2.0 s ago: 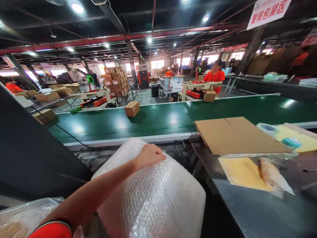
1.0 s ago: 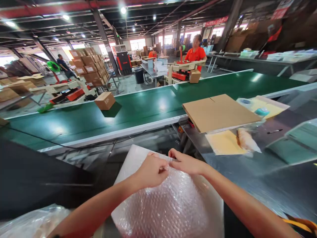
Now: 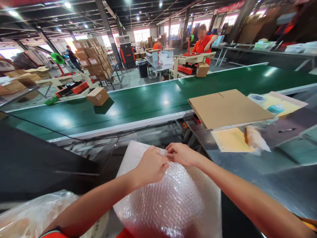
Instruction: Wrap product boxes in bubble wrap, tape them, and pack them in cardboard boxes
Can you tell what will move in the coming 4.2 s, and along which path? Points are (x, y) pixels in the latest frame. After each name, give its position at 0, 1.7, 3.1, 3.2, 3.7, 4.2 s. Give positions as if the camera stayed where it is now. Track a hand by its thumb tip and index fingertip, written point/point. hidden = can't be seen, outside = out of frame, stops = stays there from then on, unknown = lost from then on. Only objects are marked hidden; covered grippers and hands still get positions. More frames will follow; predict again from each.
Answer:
large roll of bubble wrap: (167, 193) (171, 204) (174, 212) (173, 212) (171, 209) (169, 205)
left hand: (167, 164)/(163, 169) (171, 176)/(166, 183) (173, 184)/(157, 187) (173, 183)/(159, 188) (171, 181)/(156, 184) (171, 179)/(157, 185)
right hand: (166, 156)/(169, 162) (166, 166)/(159, 153) (173, 173)/(183, 176) (171, 168)/(180, 173) (168, 171)/(173, 167) (171, 178)/(172, 169)

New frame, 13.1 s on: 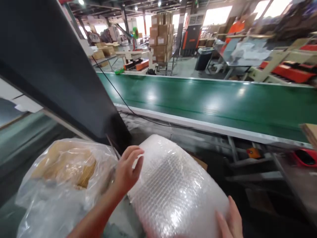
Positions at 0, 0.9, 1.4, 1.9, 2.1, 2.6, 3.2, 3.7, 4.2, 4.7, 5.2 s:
large roll of bubble wrap: hidden (169, 187) (165, 187) (166, 191) (166, 191) (166, 197) (168, 199) (167, 198) (168, 202) (167, 200) (171, 204)
left hand: (142, 156)/(145, 153) (179, 156)/(179, 158) (170, 153)/(170, 156) (179, 163)/(166, 158) (175, 159)/(163, 156) (173, 164)/(171, 158) (180, 171)/(164, 162) (174, 161)/(162, 157) (181, 166)/(177, 163) (177, 160)/(168, 162) (179, 153)/(176, 157)

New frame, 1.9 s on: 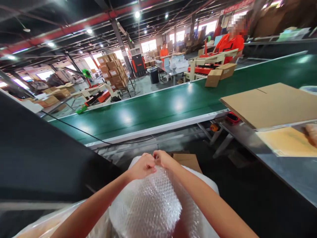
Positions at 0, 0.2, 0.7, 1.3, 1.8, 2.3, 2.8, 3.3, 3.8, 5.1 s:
large roll of bubble wrap: (161, 202) (160, 202) (161, 208) (162, 208) (162, 207) (164, 211) (163, 209) (166, 210) (167, 208) (166, 203)
left hand: (158, 169)/(148, 172) (154, 167)/(144, 171) (155, 173)/(152, 168) (158, 175)/(145, 176) (153, 170)/(143, 173) (162, 171)/(159, 170) (155, 168)/(149, 175) (155, 161)/(155, 166) (153, 160)/(153, 164) (106, 176)/(107, 162)
right hand: (150, 160)/(154, 160) (148, 160)/(150, 159) (156, 167)/(154, 164) (152, 165)/(155, 164) (153, 165)/(154, 162) unknown

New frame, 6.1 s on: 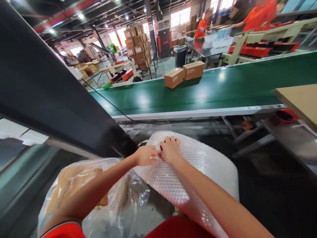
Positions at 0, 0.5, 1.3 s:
left hand: (155, 159)/(152, 160) (156, 161)/(156, 159) (158, 160)/(157, 156)

